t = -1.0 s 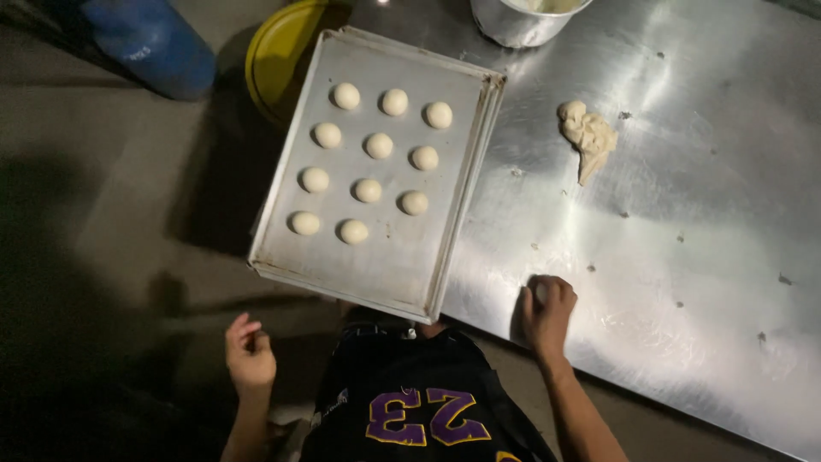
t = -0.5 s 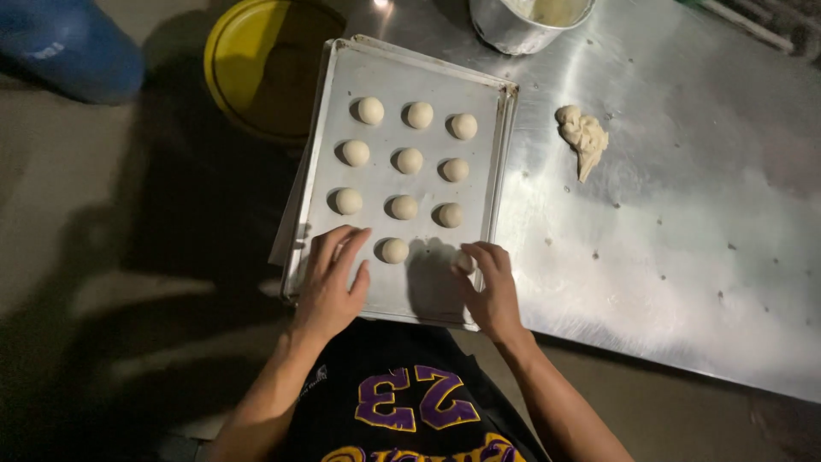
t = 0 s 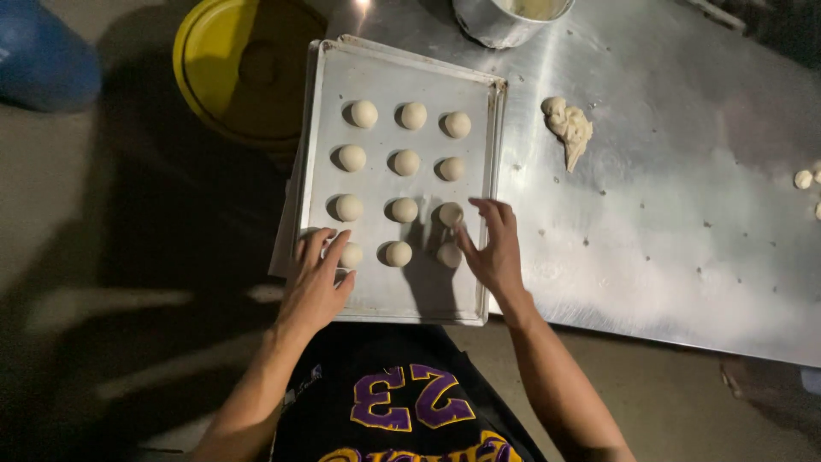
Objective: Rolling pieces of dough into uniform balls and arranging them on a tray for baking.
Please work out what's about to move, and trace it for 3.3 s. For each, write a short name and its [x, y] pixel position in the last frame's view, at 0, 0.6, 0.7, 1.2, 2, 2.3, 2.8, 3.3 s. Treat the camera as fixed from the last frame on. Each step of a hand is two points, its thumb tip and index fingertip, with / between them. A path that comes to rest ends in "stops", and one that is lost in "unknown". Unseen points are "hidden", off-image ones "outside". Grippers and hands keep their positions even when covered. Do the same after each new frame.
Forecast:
metal baking tray: [400, 182] [400, 182] [400, 182] [400, 182] [400, 182] [400, 182] [400, 182] [396, 199]
left hand: [355, 276]/[348, 235] [355, 270]/[349, 238] [355, 269]/[348, 236] [383, 248]/[357, 193] [375, 214]/[360, 175] [407, 134]/[387, 85] [323, 135]/[320, 104] [299, 309]/[291, 298]
right hand: [449, 237]/[465, 206] [443, 182]/[454, 157] [440, 179]/[440, 156] [434, 226]/[450, 191] [398, 231]/[413, 192] [396, 235]/[408, 197] [413, 136]/[431, 100] [441, 133]/[452, 100]

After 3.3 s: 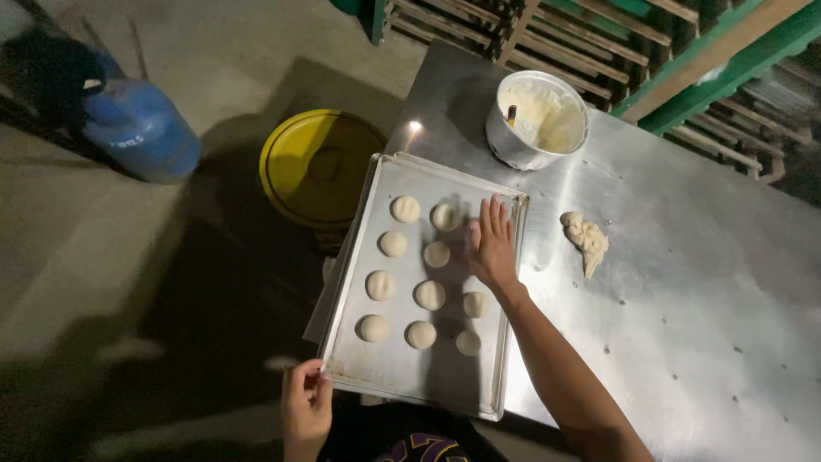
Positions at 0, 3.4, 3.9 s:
metal baking tray: [427, 280] outside outside
round dough ball: [468, 343] outside outside
left hand: [328, 373]/[323, 361] outside outside
right hand: [471, 227]/[483, 201] outside outside

